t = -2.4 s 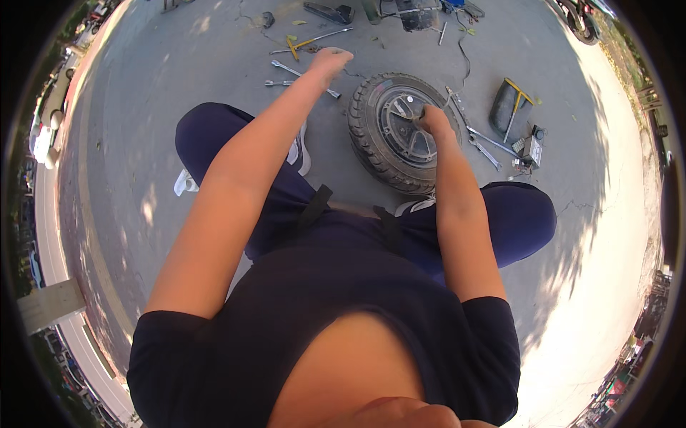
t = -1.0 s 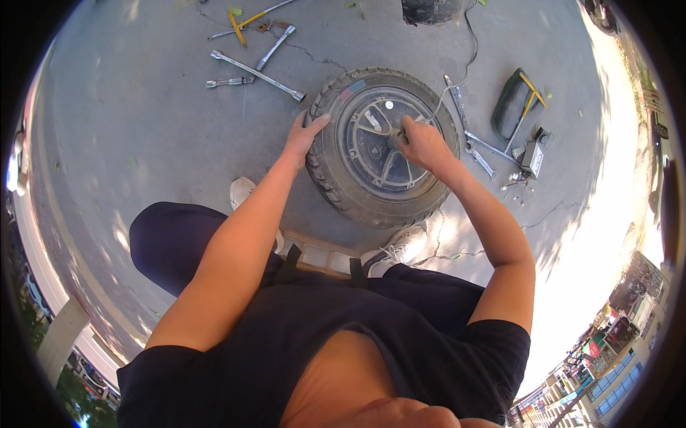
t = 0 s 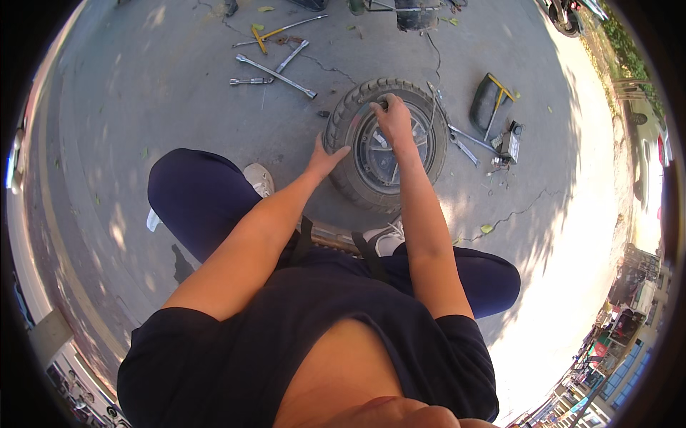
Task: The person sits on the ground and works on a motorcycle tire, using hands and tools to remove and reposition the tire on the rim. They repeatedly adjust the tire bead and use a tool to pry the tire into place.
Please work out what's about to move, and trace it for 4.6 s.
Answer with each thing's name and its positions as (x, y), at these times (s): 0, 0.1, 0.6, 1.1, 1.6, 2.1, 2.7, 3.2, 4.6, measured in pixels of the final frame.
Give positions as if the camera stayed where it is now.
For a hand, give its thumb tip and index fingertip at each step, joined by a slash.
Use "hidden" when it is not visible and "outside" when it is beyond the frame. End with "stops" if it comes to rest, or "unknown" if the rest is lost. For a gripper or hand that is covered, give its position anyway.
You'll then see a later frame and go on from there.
left hand: (349, 148)/(320, 132) (345, 151)/(318, 134) (342, 146)/(318, 132) (340, 144)/(320, 131) (345, 112)/(325, 98) (340, 117)/(317, 107) (342, 116)/(318, 105) (339, 117)/(315, 108) (299, 89)/(321, 92)
right hand: (372, 108)/(381, 106) (358, 108)/(369, 105) (359, 98)/(367, 100) (453, 176)/(450, 180) (418, 159)/(433, 169) (426, 165)/(438, 175) (439, 158)/(444, 165) (436, 154)/(438, 157) (384, 125)/(393, 128)

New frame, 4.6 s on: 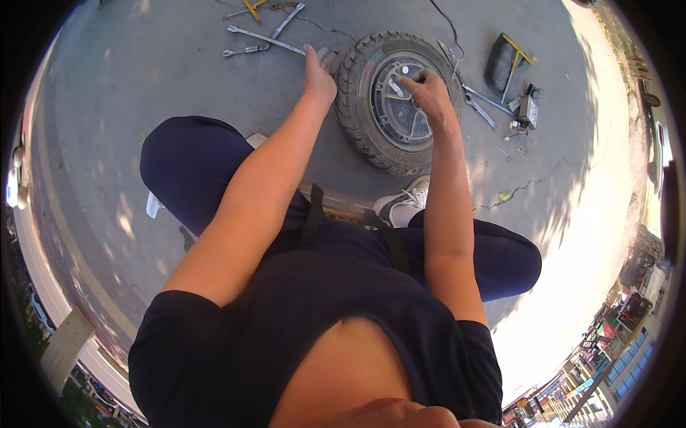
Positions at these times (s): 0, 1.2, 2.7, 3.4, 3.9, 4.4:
scooter wheel with black tire and hub motor: (399, 103) (397, 92) (420, 98) (417, 95) (413, 95) (420, 92)
left hand: (302, 45)/(327, 50) (307, 45)/(333, 48) (330, 61)/(346, 66) (334, 57)/(347, 67) (332, 63)/(347, 71) (333, 61)/(352, 70)
right hand: (399, 78)/(409, 82) (375, 129)/(380, 109) (370, 97)/(373, 116) (351, 98)/(360, 114) (357, 94)/(364, 113) (391, 74)/(380, 98)

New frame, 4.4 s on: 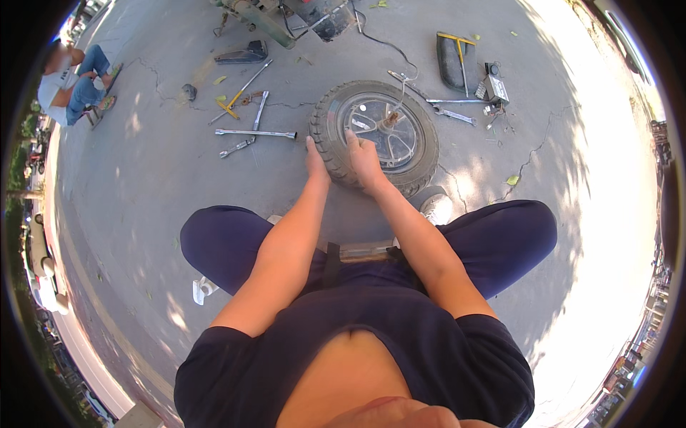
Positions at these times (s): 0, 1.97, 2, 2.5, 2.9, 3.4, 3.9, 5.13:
left hand: (306, 137)/(325, 137) (307, 137)/(324, 139) (306, 137)/(324, 139) (315, 137)/(330, 146) (320, 132)/(334, 143) (327, 131)/(341, 141) (331, 161)/(340, 167) (308, 160)/(324, 166)
right hand: (349, 131)/(350, 155) (343, 139)/(351, 156) (343, 139)/(351, 155) (344, 134)/(352, 153) (347, 142)/(353, 157) (340, 130)/(350, 147) (306, 180)/(324, 192) (304, 174)/(314, 188)

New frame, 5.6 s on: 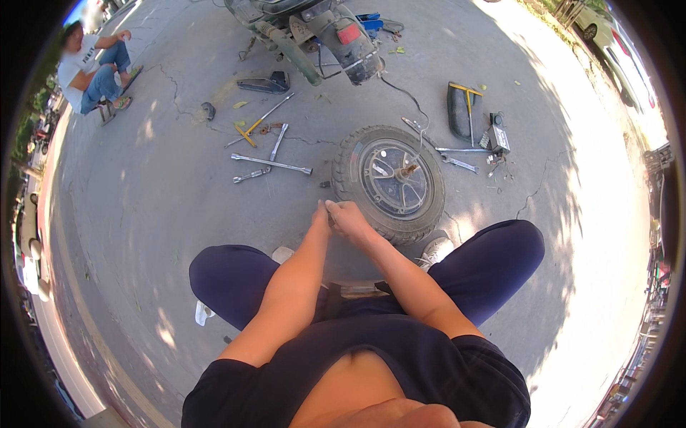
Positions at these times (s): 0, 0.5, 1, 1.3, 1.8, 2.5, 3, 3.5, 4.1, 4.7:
left hand: (321, 198)/(333, 202) (316, 202)/(328, 206) (305, 183)/(322, 188) (329, 165)/(310, 167) (348, 175)/(319, 169) stops
right hand: (331, 201)/(329, 216) (318, 196)/(318, 214) (337, 187)/(335, 208) (402, 171)/(392, 183) (394, 172)/(403, 172) (418, 158)/(410, 168) (403, 174)/(416, 162) (407, 175)/(408, 164) stops

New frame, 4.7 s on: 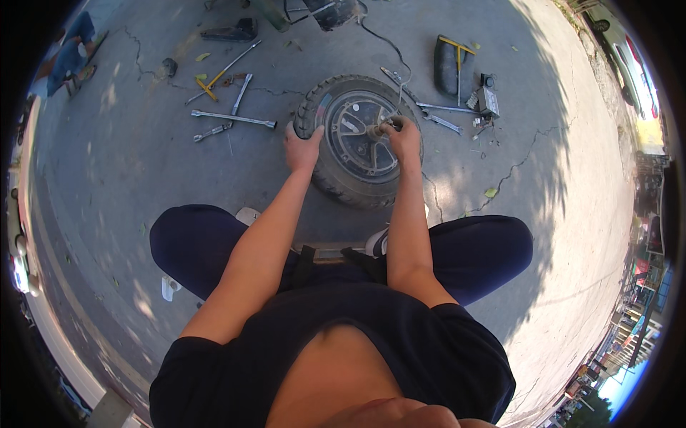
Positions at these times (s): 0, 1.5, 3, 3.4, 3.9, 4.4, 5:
scooter wheel with black tire and hub motor: (359, 140) (362, 139) (361, 139) (372, 139) (361, 139) (383, 134) (406, 78)
small metal axle nut: (393, 124) (391, 127) (457, 165) (470, 157) stops
left hand: (323, 128)/(289, 122) (318, 127)/(289, 119) (316, 129)/(285, 125) (327, 124)/(299, 120) (292, 130)/(310, 136) (332, 121)/(345, 128) (388, 81)/(365, 74)
right hand: (383, 127)/(389, 121) (371, 129)/(379, 126) (454, 159)/(453, 161) (439, 177)/(441, 181) (418, 181)/(399, 171) (456, 149)/(440, 146) (471, 65)/(466, 82)

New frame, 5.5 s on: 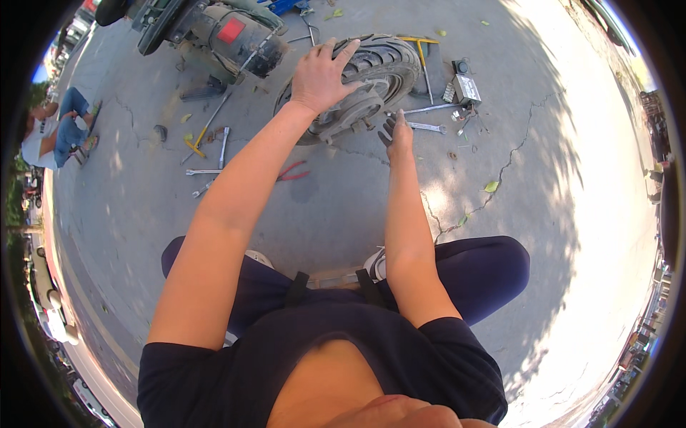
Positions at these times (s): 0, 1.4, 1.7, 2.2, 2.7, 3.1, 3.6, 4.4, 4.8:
scooter wheel with black tire and hub motor: (349, 91) (368, 84) (361, 79) (353, 79) (353, 82) (351, 83) (354, 85) (356, 82) (347, 80)
small metal axle nut: hidden (436, 166) (462, 156) (455, 167) stops
left hand: (356, 80)/(357, 39) (379, 74)/(384, 34) (383, 71)/(383, 30) (369, 69)/(364, 29) (366, 68)/(366, 28) (366, 71)/(361, 29) (370, 68)/(365, 27) (382, 68)/(373, 26) (367, 74)/(364, 33)
right hand: (401, 110)/(391, 114) (441, 157)/(441, 158) (466, 157)/(471, 165) (348, 140)/(365, 121) (340, 134)/(353, 127) (338, 130)/(330, 130) (336, 140)/(328, 145) (353, 133)/(351, 129) (355, 129)/(348, 128)

